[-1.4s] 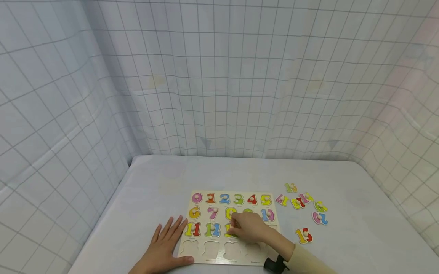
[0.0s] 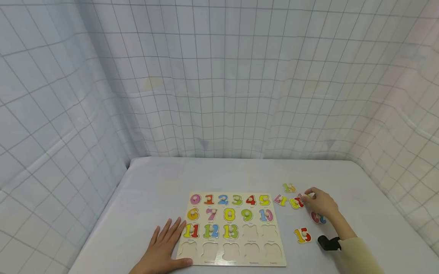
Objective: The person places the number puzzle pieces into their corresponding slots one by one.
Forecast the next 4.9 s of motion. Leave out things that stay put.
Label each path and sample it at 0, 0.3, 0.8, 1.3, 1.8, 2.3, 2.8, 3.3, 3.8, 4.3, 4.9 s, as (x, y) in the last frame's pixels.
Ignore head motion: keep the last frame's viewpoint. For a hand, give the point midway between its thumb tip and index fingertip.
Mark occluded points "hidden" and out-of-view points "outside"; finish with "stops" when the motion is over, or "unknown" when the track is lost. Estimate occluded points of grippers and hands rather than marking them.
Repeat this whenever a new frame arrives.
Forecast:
pink and yellow number 14 piece: (303, 199) (303, 198) (283, 201) (256, 230) (250, 231) stops
orange and red number 15 piece: (303, 235) (303, 235) (303, 235) (303, 235) (303, 235) (303, 235) (303, 235) (302, 235) (302, 235) (301, 235) (273, 232)
right hand: (296, 196) (298, 197) (279, 201) (249, 228) (243, 231) (243, 231) (242, 231) (261, 225) (298, 235) (293, 234) (267, 232)

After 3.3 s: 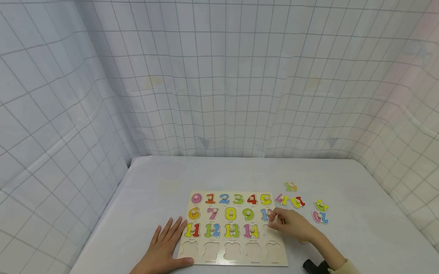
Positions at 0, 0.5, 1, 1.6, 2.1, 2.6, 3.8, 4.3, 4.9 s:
orange and red number 15 piece: (304, 234) (304, 234) (303, 235) (275, 232) (270, 231) stops
green and orange number 16 piece: (291, 187) (291, 187) (291, 187) (291, 187) (291, 187) (291, 187) (290, 187) (290, 186) (221, 233)
right hand: (263, 224) (299, 235) (295, 234) (269, 231) (262, 231) (262, 231) (283, 187) (283, 186) (216, 232)

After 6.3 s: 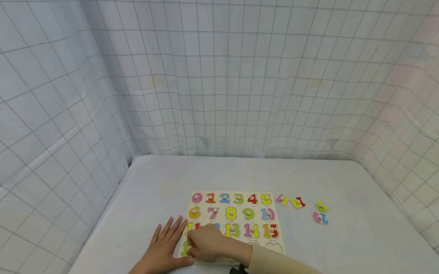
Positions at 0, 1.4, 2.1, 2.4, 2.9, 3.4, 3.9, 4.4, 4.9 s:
yellow and pink number 17 piece: (283, 200) (281, 199) (282, 197) (276, 199) (232, 240) (213, 249) stops
right hand: (183, 250) (267, 197) (274, 196) (269, 201) (226, 234) (205, 248) (202, 250) stops

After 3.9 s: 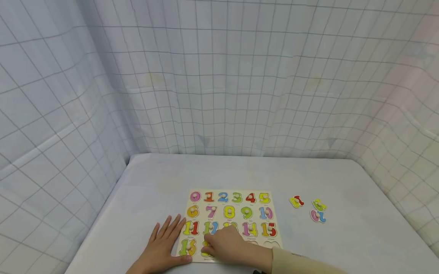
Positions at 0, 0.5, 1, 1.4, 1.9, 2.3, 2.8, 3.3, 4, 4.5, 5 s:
red and yellow number 18 piece: (296, 202) (296, 202) (296, 202) (296, 202) (296, 201) (295, 199) (295, 198) (277, 201) (232, 248) stops
right hand: (200, 249) (200, 248) (201, 251) (239, 211) (289, 201) (289, 202) (289, 201) (270, 204) (226, 248) (223, 249) (223, 250)

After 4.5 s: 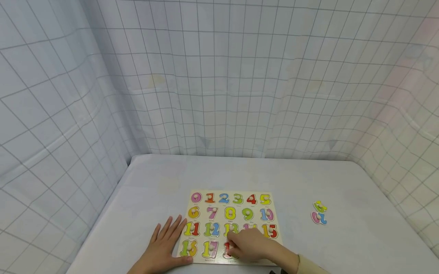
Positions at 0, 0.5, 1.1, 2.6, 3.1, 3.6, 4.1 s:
yellow and green number 19 piece: (320, 206) (320, 206) (320, 206) (306, 196) (262, 221) (252, 250) (251, 251)
right hand: (224, 250) (224, 251) (248, 226) (299, 201) (255, 223) (245, 250) (245, 252)

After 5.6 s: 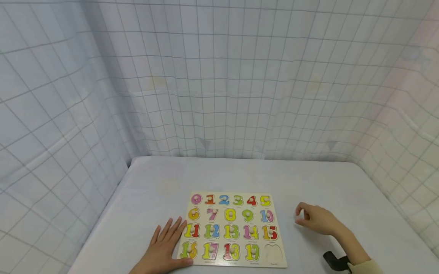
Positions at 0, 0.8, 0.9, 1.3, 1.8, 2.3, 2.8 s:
blue and pink number 20 piece: hidden (319, 218) (320, 219) (321, 224) (297, 232) (275, 253) hidden
right hand: (288, 220) (309, 218) (309, 219) (312, 223) (288, 231) (267, 250) unknown

